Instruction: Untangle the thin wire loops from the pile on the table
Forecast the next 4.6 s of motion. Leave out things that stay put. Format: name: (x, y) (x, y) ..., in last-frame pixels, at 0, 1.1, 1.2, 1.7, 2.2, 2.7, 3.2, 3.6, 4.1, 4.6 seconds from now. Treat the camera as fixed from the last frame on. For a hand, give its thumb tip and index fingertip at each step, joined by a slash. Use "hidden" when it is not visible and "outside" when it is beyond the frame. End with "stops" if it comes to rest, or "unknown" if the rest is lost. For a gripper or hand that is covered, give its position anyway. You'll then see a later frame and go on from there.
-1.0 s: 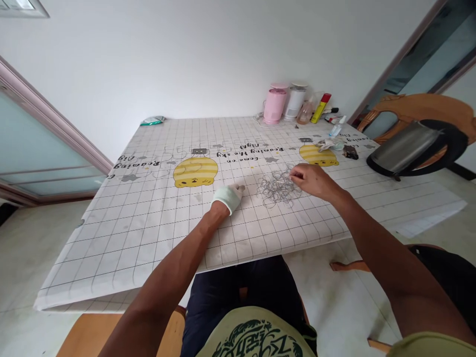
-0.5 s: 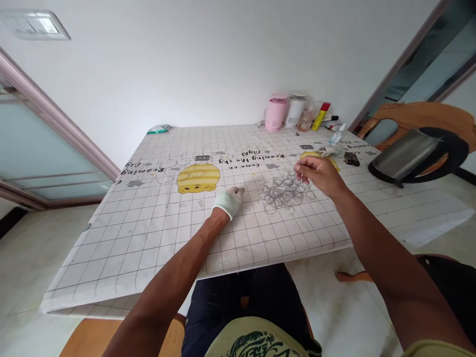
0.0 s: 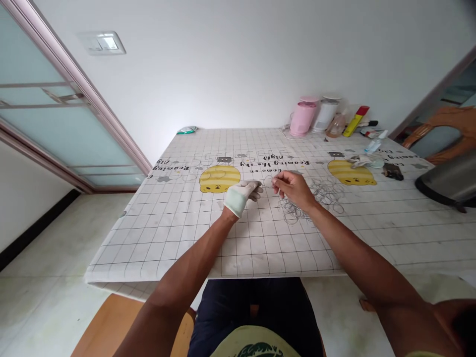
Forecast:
thin wire loop: (268, 183) (259, 190) (259, 190) (261, 189) (263, 189) (264, 189) (267, 185) (267, 185) (268, 184) (275, 185)
left hand: (257, 182)/(261, 184) (251, 180)/(254, 184) (250, 180)/(254, 184) (256, 184)/(260, 188) (259, 188)/(264, 188) (261, 193)/(267, 194) (261, 187)/(264, 186) (263, 190)/(267, 187) (263, 189)/(267, 187) (273, 194)/(273, 191)
right hand: (273, 179)/(274, 184) (267, 193)/(262, 197) (266, 193)/(262, 198) (263, 192)/(262, 191) (266, 189)/(269, 196) (267, 187)/(270, 196) (271, 188)/(271, 179) (271, 186)/(264, 183) (273, 185)/(268, 181) (279, 177)/(276, 181)

